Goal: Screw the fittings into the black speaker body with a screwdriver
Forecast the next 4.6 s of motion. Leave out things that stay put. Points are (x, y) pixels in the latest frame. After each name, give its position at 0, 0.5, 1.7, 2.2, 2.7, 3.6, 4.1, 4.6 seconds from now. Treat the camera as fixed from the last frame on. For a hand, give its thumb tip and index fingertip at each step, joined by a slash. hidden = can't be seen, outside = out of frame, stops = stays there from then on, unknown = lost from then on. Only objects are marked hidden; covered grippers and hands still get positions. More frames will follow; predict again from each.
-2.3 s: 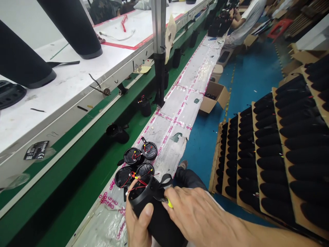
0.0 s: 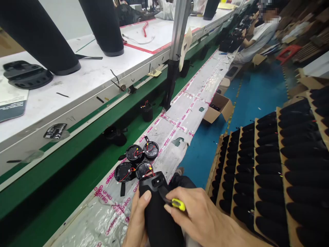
black cylindrical speaker body: (160, 214) (159, 215) hidden (160, 214) (160, 211) (162, 215) (159, 212) (146, 186)
yellow and black utility knife: (179, 204) (176, 206) (163, 225) (175, 193) (171, 197) (172, 189) (176, 184) (176, 184)
right hand: (171, 207)/(168, 204) (167, 209)/(165, 208) (158, 230)/(154, 216) (175, 197)/(169, 190) (174, 204)/(166, 193) (170, 193)/(174, 189) (171, 193)/(170, 185) (161, 206)/(162, 175)

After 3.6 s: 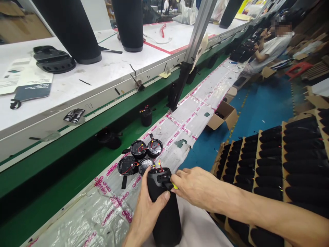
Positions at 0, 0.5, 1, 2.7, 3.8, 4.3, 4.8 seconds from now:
black cylindrical speaker body: (164, 209) (161, 206) (151, 179) (168, 202) (167, 203) (167, 203) (166, 201)
yellow and black utility knife: (175, 186) (180, 182) (179, 182) (187, 185) (179, 185) stops
left hand: (167, 188)/(150, 167) (148, 180)/(148, 172) (135, 172)/(135, 163) (163, 195)/(162, 182) (172, 191)/(161, 173) (173, 191)/(159, 171) (172, 191)/(158, 172)
right hand: (173, 189)/(177, 186) (176, 189)/(174, 182) (164, 200)/(166, 171) (185, 184)/(179, 180) (185, 191)/(179, 181) (191, 187)/(183, 181) (184, 192)/(181, 184)

